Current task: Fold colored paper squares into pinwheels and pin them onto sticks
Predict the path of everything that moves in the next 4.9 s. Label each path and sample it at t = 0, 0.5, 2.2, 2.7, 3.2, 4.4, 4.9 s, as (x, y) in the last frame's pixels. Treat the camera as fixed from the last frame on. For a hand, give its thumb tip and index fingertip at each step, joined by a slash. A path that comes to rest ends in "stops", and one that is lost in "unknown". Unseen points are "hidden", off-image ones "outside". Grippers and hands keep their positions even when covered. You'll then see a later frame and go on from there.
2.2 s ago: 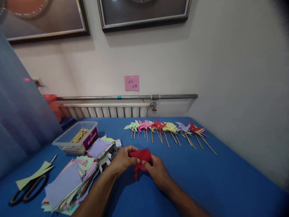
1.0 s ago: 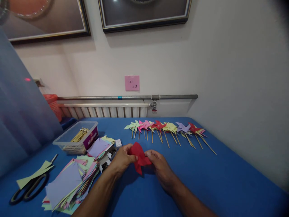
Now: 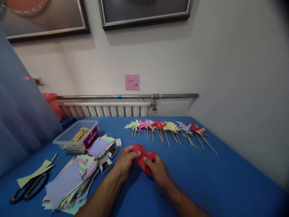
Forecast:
red paper pinwheel: (144, 158) (144, 158) (145, 158) (145, 157) (147, 156) (150, 156) (150, 156)
left hand: (143, 154)/(140, 153) (138, 148)/(134, 145) (139, 151)/(139, 152) (140, 149)/(136, 151) (139, 151)/(139, 154) (142, 153)/(145, 156) (144, 155)/(145, 155)
right hand: (142, 156)/(143, 159) (142, 156)/(144, 159) (143, 155)/(144, 158) (144, 154)/(144, 155) (146, 153)/(146, 157) (145, 152)/(146, 155) (146, 150)/(146, 156)

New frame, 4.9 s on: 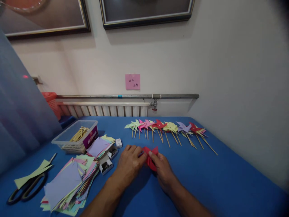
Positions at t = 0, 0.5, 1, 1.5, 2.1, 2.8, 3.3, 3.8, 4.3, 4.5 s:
red paper pinwheel: (151, 157) (150, 154) (147, 156) (146, 157) stops
small open box of pins: (106, 165) (106, 165) (106, 165) (106, 165) (106, 165) (106, 165) (106, 165) (106, 174) (110, 159) (111, 156)
small open box of pins: (113, 151) (113, 151) (113, 151) (113, 151) hidden hidden (112, 143) stops
left hand: (144, 155)/(146, 155) (143, 156)/(146, 155) (146, 155)/(141, 158) (147, 158)/(143, 158) (112, 149)/(113, 151) (113, 148)/(115, 148) (112, 155)/(112, 152) (104, 171)/(108, 163) (112, 154)/(114, 150) (110, 143)/(110, 146)

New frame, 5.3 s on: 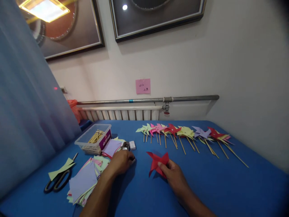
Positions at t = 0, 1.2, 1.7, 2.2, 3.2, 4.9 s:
small open box of pins: (132, 160) (128, 154) stops
left hand: (129, 161)/(134, 162) (124, 154)/(127, 157) (125, 150)/(125, 153) (126, 150)/(128, 154) (152, 163)/(156, 168) (154, 161)/(153, 164)

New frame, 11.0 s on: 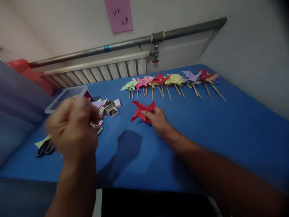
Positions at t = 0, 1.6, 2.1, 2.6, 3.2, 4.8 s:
wooden stick: hidden hidden hidden hidden (130, 109) (136, 114)

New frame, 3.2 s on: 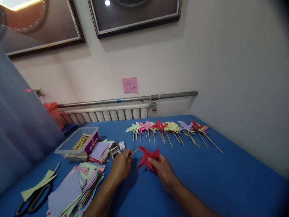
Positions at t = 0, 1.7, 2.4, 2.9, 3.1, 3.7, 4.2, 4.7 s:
wooden stick: (133, 153) (139, 161) (139, 162) (138, 161) (137, 157) (138, 161) stops
left hand: (130, 156)/(133, 158) (137, 164)/(138, 168) (135, 165)/(137, 167) (134, 163)/(136, 164) (133, 160)/(134, 162) (135, 162)/(137, 165) stops

